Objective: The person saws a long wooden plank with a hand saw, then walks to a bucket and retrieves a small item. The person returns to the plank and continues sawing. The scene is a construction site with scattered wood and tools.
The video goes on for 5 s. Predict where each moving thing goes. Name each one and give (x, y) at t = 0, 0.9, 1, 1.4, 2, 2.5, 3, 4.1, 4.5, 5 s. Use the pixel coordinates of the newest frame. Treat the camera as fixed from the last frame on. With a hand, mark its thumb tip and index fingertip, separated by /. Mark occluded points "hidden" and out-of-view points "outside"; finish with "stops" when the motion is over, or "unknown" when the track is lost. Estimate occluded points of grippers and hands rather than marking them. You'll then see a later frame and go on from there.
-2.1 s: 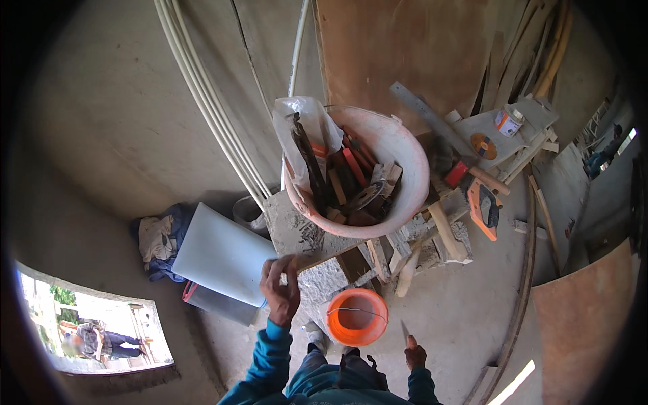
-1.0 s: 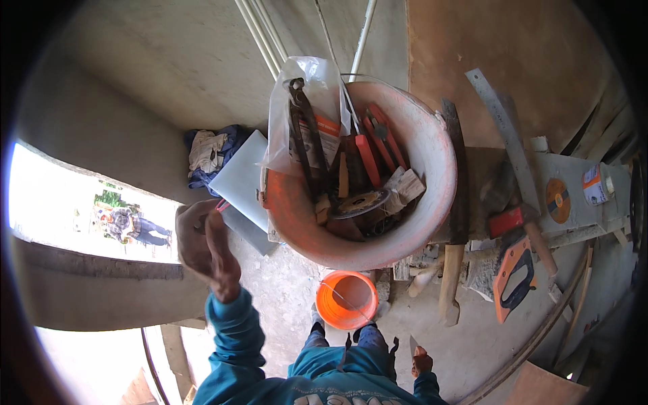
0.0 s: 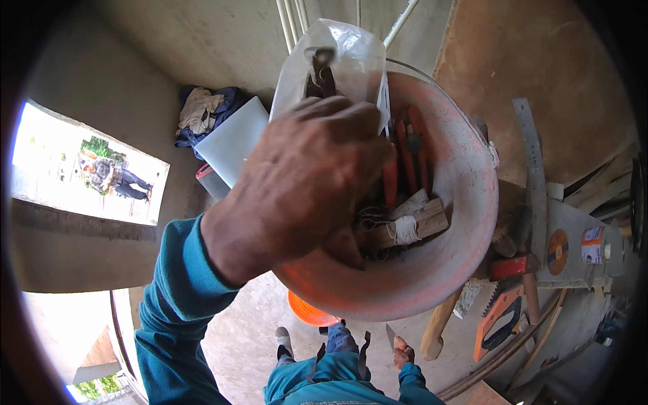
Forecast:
hand saw with orange wooden handle: (395, 340) (387, 336) (384, 342) (367, 353) (384, 339) (378, 343) (381, 331) (380, 341) (381, 350) (386, 337)
dark metal pincers: (320, 73) (320, 73) (320, 73) (320, 73) (320, 73) (320, 73) (320, 73) (305, 71) hidden hidden
wood piece wound with white string: (407, 228) (374, 170) (376, 176) hidden hidden hidden hidden hidden hidden (385, 208)
red-handled tin snips: (389, 162) (389, 162) (389, 162) (389, 162) (389, 162) (381, 107) hidden (378, 155) (378, 155) hidden
red-handled pliers: (412, 147) (412, 147) (412, 147) (412, 147) (412, 147) (418, 186) hidden (370, 186) (370, 186) hidden
left hand: (363, 175)/(380, 160) (372, 156)/(366, 130) (365, 167)/(385, 139) (382, 222)/(406, 206) (392, 214)/(397, 202) (392, 190)/(405, 180) (403, 205)/(411, 158) (338, 156)/(361, 132) (342, 180)/(341, 168) (356, 317)/(388, 271)
right hand: (393, 349)/(395, 350) (383, 349)/(385, 346) (379, 354)/(380, 353) (368, 359)/(370, 358) (380, 351)/(384, 345) (374, 351)/(376, 351) (379, 341)/(382, 336) (378, 348)/(380, 347) (378, 354)/(380, 351) (385, 344)/(387, 342)

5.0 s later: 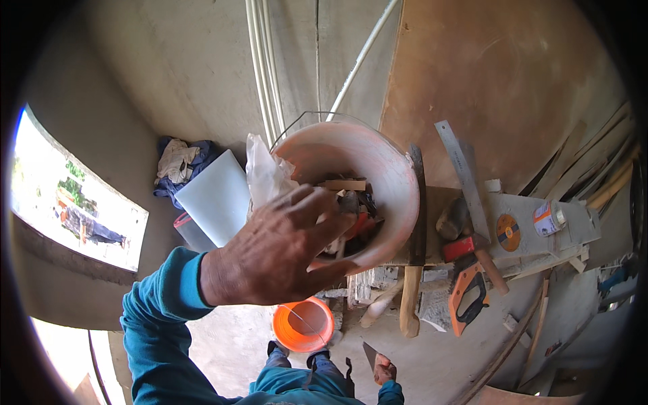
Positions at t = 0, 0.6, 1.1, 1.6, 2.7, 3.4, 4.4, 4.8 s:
hand saw with orange wooden handle: (375, 358) (371, 367) (367, 371) (369, 365) (372, 363) (373, 361) (369, 355) (369, 365)
clear plastic bag with orange label: (267, 174) (363, 163) (383, 124) (363, 54) (393, 122) (406, 183) (381, 141) (368, 139)
left hand: (338, 261)/(351, 220) (329, 175)/(328, 163) (357, 114)/(355, 115) (327, 27)/(333, 40) (355, 116)/(373, 105) (363, 196)/(370, 188) (338, 170)/(329, 139) (241, 205)/(237, 201)

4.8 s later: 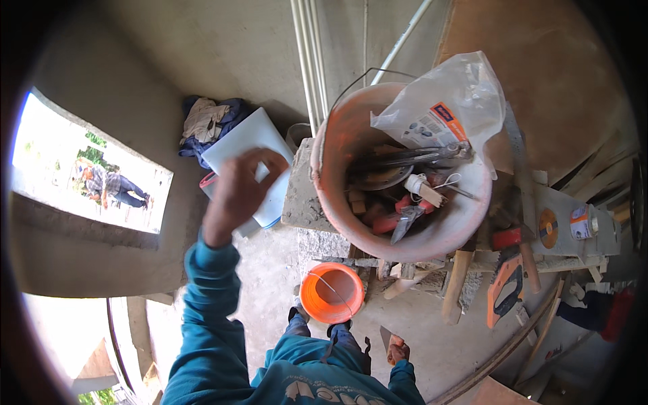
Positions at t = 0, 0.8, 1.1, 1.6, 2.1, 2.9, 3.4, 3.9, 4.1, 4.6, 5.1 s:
hand saw with orange wooden handle: (390, 340) (392, 330) (390, 338) (407, 335) (395, 318) (399, 335) (397, 339) (365, 345) (326, 339) (238, 329) (194, 320)
small metal nails: hidden hidden hidden hidden (335, 202) (308, 197) (284, 283) (242, 399) outside (188, 396) (162, 399)
left hand: (284, 170)/(280, 165) (330, 208)/(321, 200) (332, 209)/(324, 190) (336, 203)/(324, 199) (340, 201)/(334, 195) (314, 199)/(311, 196) (297, 291)/(300, 285) (244, 402)/(248, 398) outside (184, 394)/(187, 390) (159, 397)/(162, 396)
right hand: (390, 345)/(392, 345) (393, 340)/(395, 336) (392, 343)/(393, 342) (410, 345)/(412, 336) (405, 321)/(406, 314) (404, 338)/(405, 336) (401, 341)/(402, 341) (356, 345)/(361, 344) (320, 342)/(329, 338) (234, 328)/(242, 326) (190, 319)/(193, 317)

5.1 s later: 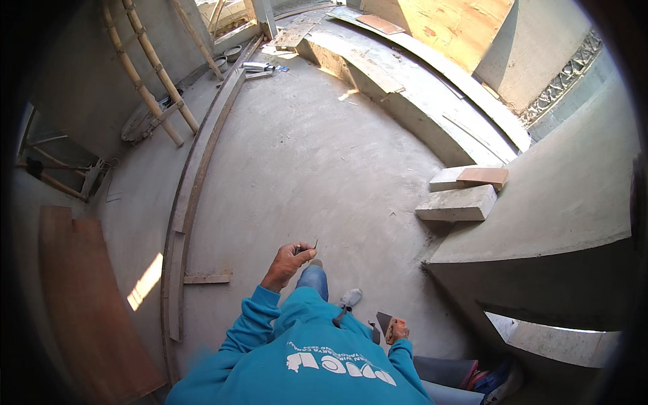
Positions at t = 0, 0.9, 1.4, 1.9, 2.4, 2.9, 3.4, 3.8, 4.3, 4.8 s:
hand saw with orange wooden handle: (388, 325) (419, 213) (457, 163) (490, 128) (523, 110) (532, 136) (530, 151) stops
small metal nails: (310, 247) (383, 73) (434, 96) (463, 70) (486, 81) (498, 98) (514, 131) (519, 140) (515, 135) (486, 134)
left hand: (316, 252)/(315, 251) (387, 77)/(384, 78) (437, 97)/(434, 99) (464, 71)/(462, 72) (487, 82)/(485, 84) (501, 100)/(499, 101) (516, 132)/(513, 133) (520, 142)/(518, 142) (517, 137)/(515, 137) (489, 135)/(486, 137)
right hand: (392, 320)/(391, 326) (421, 212)/(420, 225) (457, 167)/(459, 177) (487, 128)/(488, 136) (517, 108)/(523, 115) (529, 133)/(531, 141) (531, 148)/(530, 155) (534, 149)/(531, 157) (534, 149)/(530, 158) (530, 146)/(530, 151)

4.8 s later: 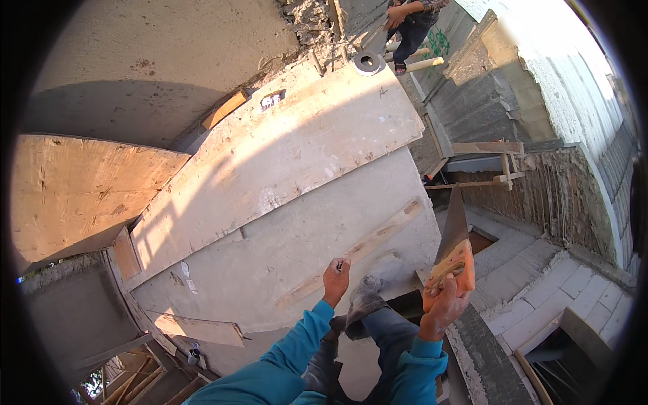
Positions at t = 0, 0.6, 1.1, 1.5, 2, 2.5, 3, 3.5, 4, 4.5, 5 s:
hand saw with orange wooden handle: (454, 243) (371, 329) (233, 368) (243, 343) (251, 327) (221, 368) (205, 389) (205, 382) (194, 368) (154, 359) (163, 359)
small metal nails: (340, 265) (202, 355) (275, 403) outside outside outside outside outside outside (139, 373) (154, 377)
left hand: (346, 259)/(346, 260) (190, 351)/(200, 343) (270, 404)/(274, 397) outside/(266, 401) outside unknown
right hand: (449, 277)/(457, 266) (355, 330)/(374, 310) (250, 384)/(239, 365) (250, 351)/(239, 337) (243, 330)/(241, 318) (197, 379)/(195, 371) (186, 385)/(185, 378) (202, 384)/(202, 378) (195, 372)/(195, 367) (159, 367)/(155, 359) (161, 362)/(161, 356)

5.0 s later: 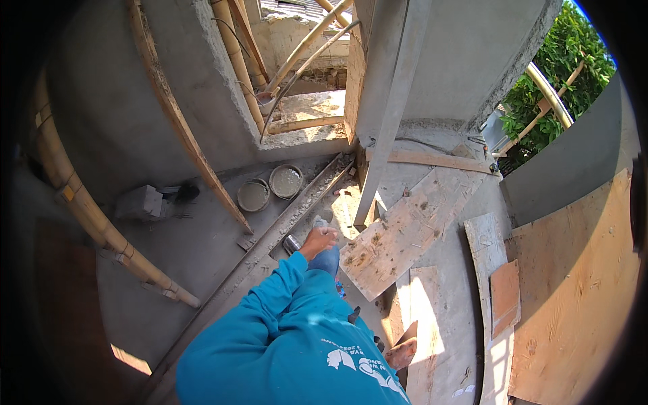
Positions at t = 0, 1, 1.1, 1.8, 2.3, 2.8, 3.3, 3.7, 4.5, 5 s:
hand saw with orange wooden handle: (405, 340) (465, 117) (456, 114) (407, 73) (399, 72) (398, 69) (396, 77) (384, 84) (368, 129) (359, 122)
long thin wooden strip: (294, 73) (322, 94) (323, 93) (309, 95) (261, 76) (245, 98) (294, 82) (269, 100) (292, 154) (328, 168)
left hand: (337, 232)/(336, 230) (355, 40)/(349, 38) (355, 41)/(351, 39) (338, 31)/(334, 30) (273, 14)/(272, 12) (238, 22)/(240, 22) (294, 25)/(290, 23) (276, 24)/(273, 23) (211, 102)/(217, 99) (239, 124)/(246, 122)
right hand: (407, 344)/(414, 343) (429, 142)/(444, 143) (429, 138)/(443, 139) (409, 113)/(421, 111) (397, 108)/(407, 106) (396, 105)/(405, 102) (393, 113)/(411, 114) (386, 114)/(406, 117) (374, 148)/(382, 147) (367, 139)/(374, 140)

